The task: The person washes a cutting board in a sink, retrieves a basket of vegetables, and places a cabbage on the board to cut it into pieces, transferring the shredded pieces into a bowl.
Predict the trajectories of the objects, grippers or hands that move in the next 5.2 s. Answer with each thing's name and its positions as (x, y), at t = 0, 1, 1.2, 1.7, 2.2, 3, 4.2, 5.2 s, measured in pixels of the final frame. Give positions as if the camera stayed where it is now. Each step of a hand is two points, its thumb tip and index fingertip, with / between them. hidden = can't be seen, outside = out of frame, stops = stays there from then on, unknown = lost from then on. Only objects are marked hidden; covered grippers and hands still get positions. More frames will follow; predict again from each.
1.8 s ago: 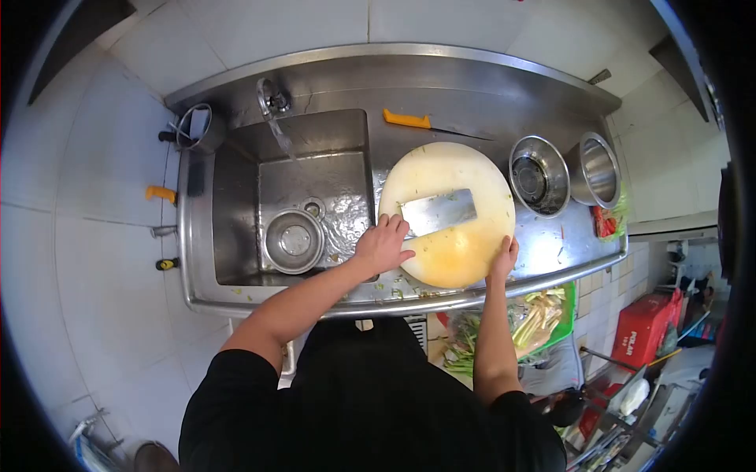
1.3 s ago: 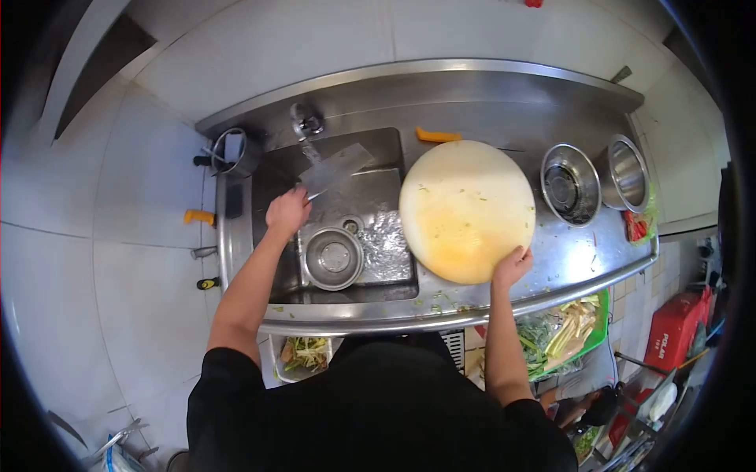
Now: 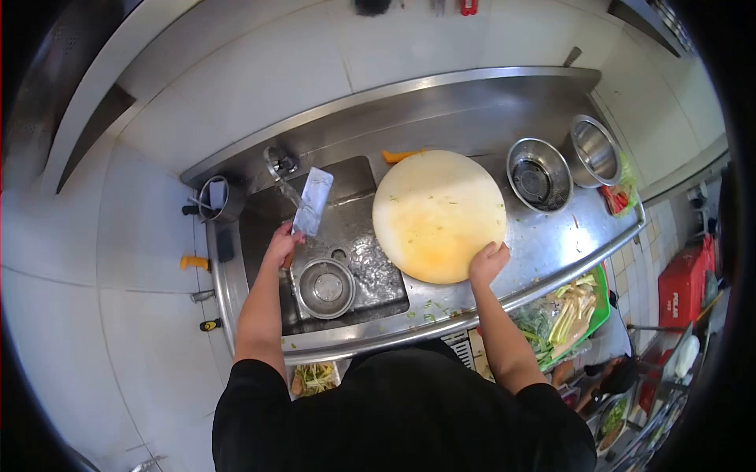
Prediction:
round plastic cutting board: (439, 216) (446, 210) (446, 210) (436, 207) (385, 185) (373, 179) stops
cleaver with wooden handle: (310, 209) (525, 260) (528, 250) (522, 252) stops
chrome swivel faucet: (274, 165) (274, 165) (274, 165) (275, 166) (301, 149) (292, 148) (286, 153) (283, 166)
left hand: (302, 232)/(303, 227) (475, 290)/(486, 269) (357, 234)/(362, 212) (281, 187)/(281, 173) (305, 156)/(296, 146) (301, 159)/(291, 150) (296, 166)/(286, 156) (284, 181)/(286, 166)
right hand: (492, 243)/(500, 241) (531, 257)/(528, 258) (536, 246)/(532, 250) (494, 211)/(504, 203) (439, 198)/(455, 192) (349, 198)/(358, 174) (415, 164)/(420, 138) (331, 210)/(343, 183)

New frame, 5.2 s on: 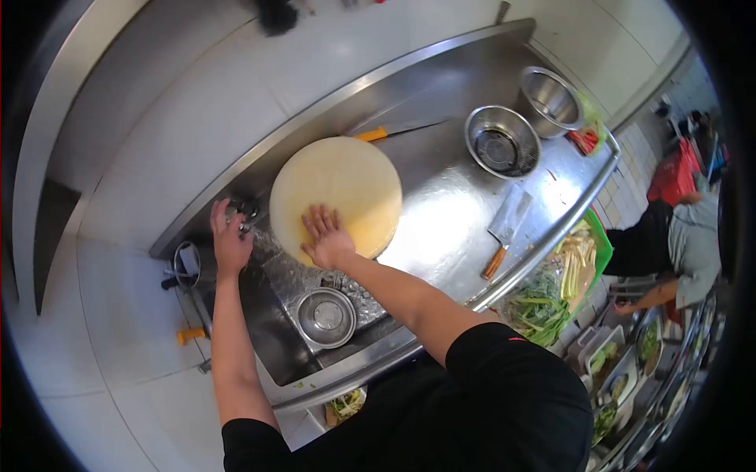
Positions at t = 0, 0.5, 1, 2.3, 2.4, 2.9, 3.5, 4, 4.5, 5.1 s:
round plastic cutting board: (335, 202) (387, 209) (420, 217) stops
cleaver with wooden handle: (508, 223) (508, 223) (508, 223) (508, 223) (508, 223) (510, 223) (469, 207) (426, 207) (418, 218) (418, 218)
yellow-handled knife: (390, 133) (390, 133) (390, 133) (242, 114) (251, 104) (290, 100) stops
left hand: (246, 232)/(242, 217) (255, 208)/(265, 209) (338, 177)/(334, 173) (212, 122)/(207, 105) (222, 100)/(217, 82) (505, 286)/(498, 273) (457, 287)/(461, 263) (462, 266)/(455, 242) (569, 381)/(567, 375) (535, 379)/(528, 377)
right hand: (303, 246)/(306, 214) (400, 230)/(416, 193) (375, 235)/(389, 204) (462, 250)/(466, 222) (466, 255)/(469, 228) (572, 283)/(578, 272) (509, 414)/(510, 411) (520, 418)/(517, 419) (585, 365)/(579, 365) (580, 362)/(578, 364)

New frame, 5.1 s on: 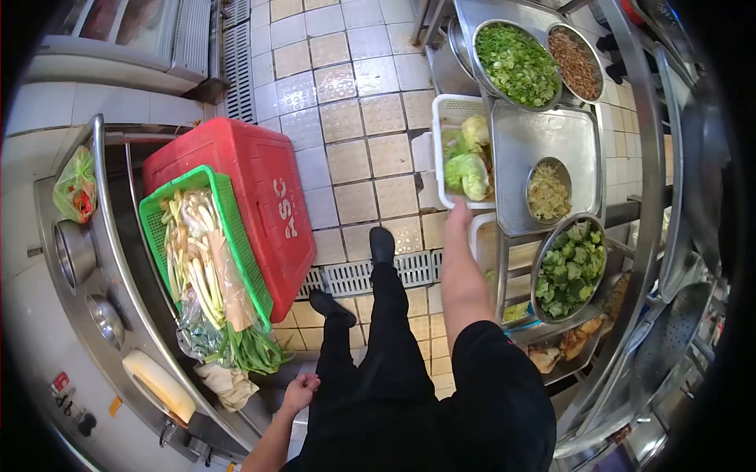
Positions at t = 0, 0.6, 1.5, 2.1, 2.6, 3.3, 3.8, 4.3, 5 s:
cleaver with wooden handle: (150, 395) (150, 395) (150, 395) (154, 398) (156, 390) (191, 434) (246, 463) outside (231, 469)
white basket of vegetables: (465, 152) (414, 189) (190, 288) (182, 287) stops
pale green cabbage: hidden (391, 167) (177, 279) (178, 291) stops
left hand: (318, 381)/(317, 377) (343, 276)/(342, 274) (204, 354)/(206, 341) (173, 414)/(164, 416) (174, 409)/(169, 408) (203, 447)/(201, 444) outside/(254, 470) outside outside
right hand: (454, 198)/(458, 198) (429, 259)/(432, 251) (270, 334)/(272, 327) (178, 334)/(169, 300) (184, 277)/(198, 239) (148, 386)/(132, 376) (180, 423)/(171, 417) (210, 448)/(205, 446) (167, 411)/(157, 408)

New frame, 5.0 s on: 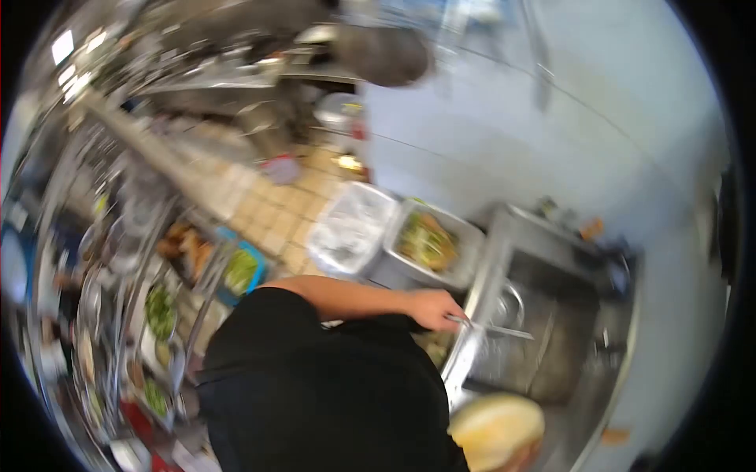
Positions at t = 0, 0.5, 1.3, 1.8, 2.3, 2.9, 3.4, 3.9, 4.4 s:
round plastic cutting board: (496, 433) (463, 433) (469, 441) stops
cleaver with wooden handle: (490, 329) (479, 412) (463, 438) stops
left hand: (455, 331)/(465, 323) (462, 393)/(473, 404) (583, 369)/(579, 371) (606, 337)/(601, 338) (595, 335)/(606, 334) (450, 425)/(470, 427) stops
right hand: (533, 410)/(546, 416) (514, 458)/(518, 462) (442, 457)/(437, 458) (445, 458)/(439, 460) (446, 459)/(439, 461) outside/(433, 469) outside outside outside

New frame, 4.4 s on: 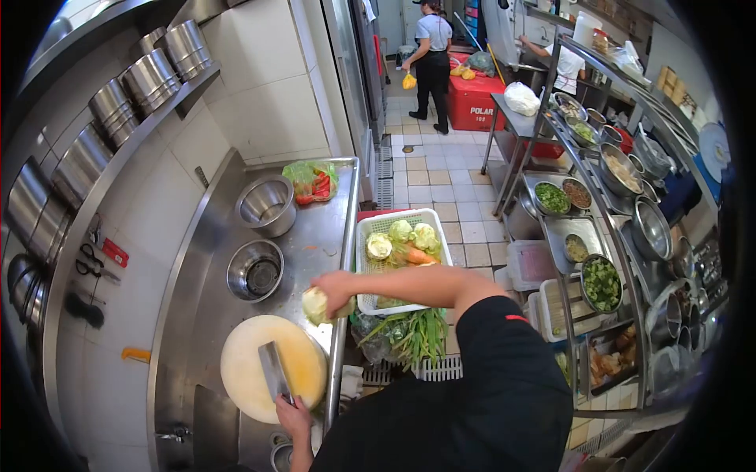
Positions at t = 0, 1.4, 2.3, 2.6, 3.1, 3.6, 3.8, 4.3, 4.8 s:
cleaver with wooden handle: (276, 376) (265, 392) (264, 384) (259, 385) (272, 378) (261, 394) (231, 420) (224, 467) (203, 447)
pale green cabbage: (319, 304) (280, 375) (277, 374) (272, 374) (272, 373) (284, 362) (277, 366) stops
cabbage trimmings: hidden hidden hidden hidden (239, 394) (239, 394) (240, 394) (254, 398) outside
left hand: (297, 399)/(283, 395) (268, 420)/(264, 413) (272, 426)/(267, 421) (273, 422)/(267, 416) (282, 407)/(279, 406) (269, 419)/(266, 419) (243, 438)/(239, 438) outside (219, 465)/(221, 464)
right hand: (332, 318)/(316, 290) (286, 390)/(279, 349) (288, 381)/(266, 357) (285, 383)/(262, 361) (285, 381)/(263, 355) (297, 371)/(280, 335) (266, 400)/(242, 374) (260, 403)/(257, 393) outside/(267, 470)

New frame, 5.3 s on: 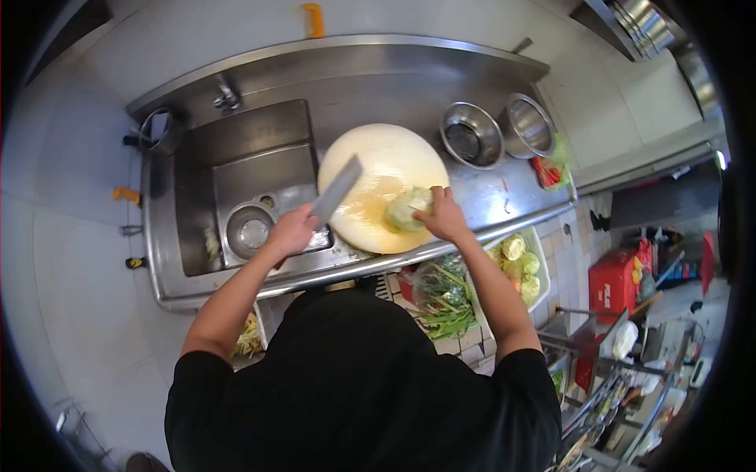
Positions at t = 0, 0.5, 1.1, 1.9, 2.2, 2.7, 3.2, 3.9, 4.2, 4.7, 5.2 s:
cleaver with wooden handle: (332, 197) (359, 185) (376, 178) (376, 178) (376, 178) (376, 178) (376, 178) (377, 168) (380, 164) (387, 181) (395, 191)
pale green cabbage: (410, 209) (404, 197) (399, 198) (401, 195) (402, 196) (401, 196) (399, 193) (404, 198) stops
cabbage trimmings: (211, 244) hidden hidden (234, 242) (235, 238) (240, 266) (205, 354) hidden hidden hidden hidden
left hand: (315, 219)/(314, 211) (340, 216)/(334, 213) (295, 192)/(295, 183) (232, 231)/(221, 220) (248, 252)/(241, 237) (234, 265)/(240, 259) (195, 349)/(192, 333) (363, 184)/(358, 173) (367, 182)/(363, 185) (372, 197)/(368, 198) (382, 203)/(377, 204)
right hand: (418, 216)/(435, 191) (403, 200)/(423, 176) (404, 202)/(418, 179) (403, 199)/(418, 178) (404, 201)/(417, 178) (405, 204)/(419, 180) (404, 201)/(417, 178) (412, 200)/(419, 186) (420, 197)/(420, 186) (414, 190)/(417, 179) (416, 190)/(422, 180)

